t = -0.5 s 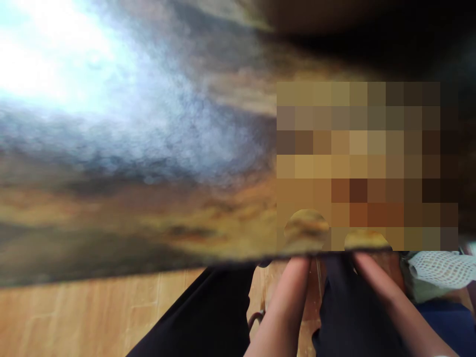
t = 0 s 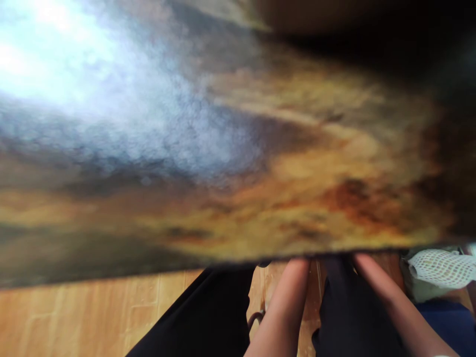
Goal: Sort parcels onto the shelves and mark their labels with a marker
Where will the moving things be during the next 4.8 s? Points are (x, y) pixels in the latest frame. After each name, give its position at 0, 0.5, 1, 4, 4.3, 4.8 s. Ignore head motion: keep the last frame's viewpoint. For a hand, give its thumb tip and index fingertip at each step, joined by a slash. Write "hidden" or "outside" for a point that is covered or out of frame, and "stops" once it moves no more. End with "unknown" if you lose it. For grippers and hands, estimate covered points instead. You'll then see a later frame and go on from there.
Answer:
black marker pen: hidden hidden hidden outside outside (312, 289)
small taped cardboard box with white label: hidden hidden hidden (260, 193) (272, 201) (277, 208)
left hand: (318, 227)/(311, 218) (318, 227)/(311, 218) (318, 227)/(311, 218) (252, 188)/(236, 177) (279, 231)/(262, 223) (289, 242)/(270, 234)
right hand: (362, 251)/(358, 247) (343, 233)/(347, 225) (330, 215)/(334, 207) (409, 344)/(396, 339) outside/(432, 337) (297, 281)/(301, 270)

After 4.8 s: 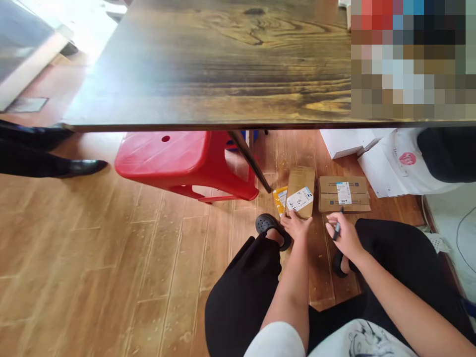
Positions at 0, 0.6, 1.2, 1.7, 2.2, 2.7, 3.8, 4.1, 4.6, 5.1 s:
black marker pen: (338, 227) (307, 198) (315, 203) (301, 201) stops
small taped cardboard box with white label: (300, 192) (292, 202) stops
left hand: (309, 217)/(295, 212) (313, 225)/(304, 225) (307, 224)/(301, 225) (306, 223)/(303, 225) stops
right hand: (328, 223)/(329, 218) (299, 203)/(304, 196) (308, 199)/(308, 201) (292, 200)/(297, 202) (290, 199)/(295, 202) (291, 199)/(297, 202) (294, 196)/(297, 199) stops

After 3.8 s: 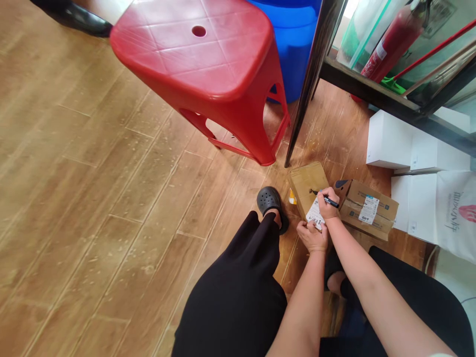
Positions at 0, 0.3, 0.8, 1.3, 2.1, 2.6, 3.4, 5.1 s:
black marker pen: (327, 199) (328, 200) (329, 201) (328, 202) (328, 202) (330, 200) (331, 200) outside
right hand: (320, 191)/(322, 197) (321, 191)/(322, 196) (322, 191)/(323, 198) (321, 194)/(322, 199) (320, 195)/(321, 201) (323, 193)/(324, 200) (325, 192)/(326, 200) outside

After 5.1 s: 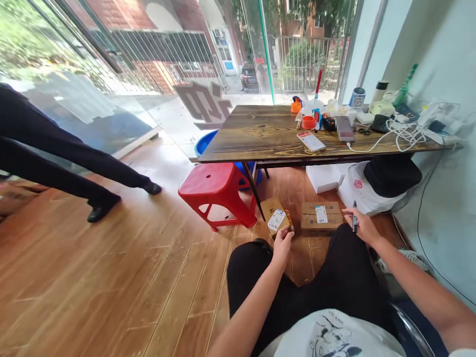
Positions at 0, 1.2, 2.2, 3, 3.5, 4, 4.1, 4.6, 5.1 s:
black marker pen: (355, 219) (418, 282) (388, 271) (418, 288) (392, 221) (346, 154) (351, 143) (352, 79) (347, 71)
black marker cap: hidden hidden hidden hidden hidden hidden hidden (315, 92) (313, 80)
right hand: (344, 218)/(340, 212) (403, 273)/(393, 259) (373, 266)/(366, 255) (401, 274)/(391, 259) (376, 218)/(370, 207) (341, 148)/(340, 155) (345, 138)/(344, 146) (349, 72)/(343, 86) (343, 60)/(340, 80)

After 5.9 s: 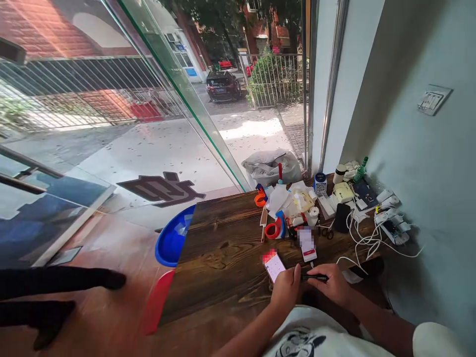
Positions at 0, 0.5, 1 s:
black marker pen: (315, 277) (309, 259) (325, 243)
left hand: (298, 263)/(297, 284) (303, 255)/(304, 271) (282, 264)/(280, 255)
right hand: (305, 280)/(303, 276) (309, 263)/(312, 265) (316, 234)/(318, 236)

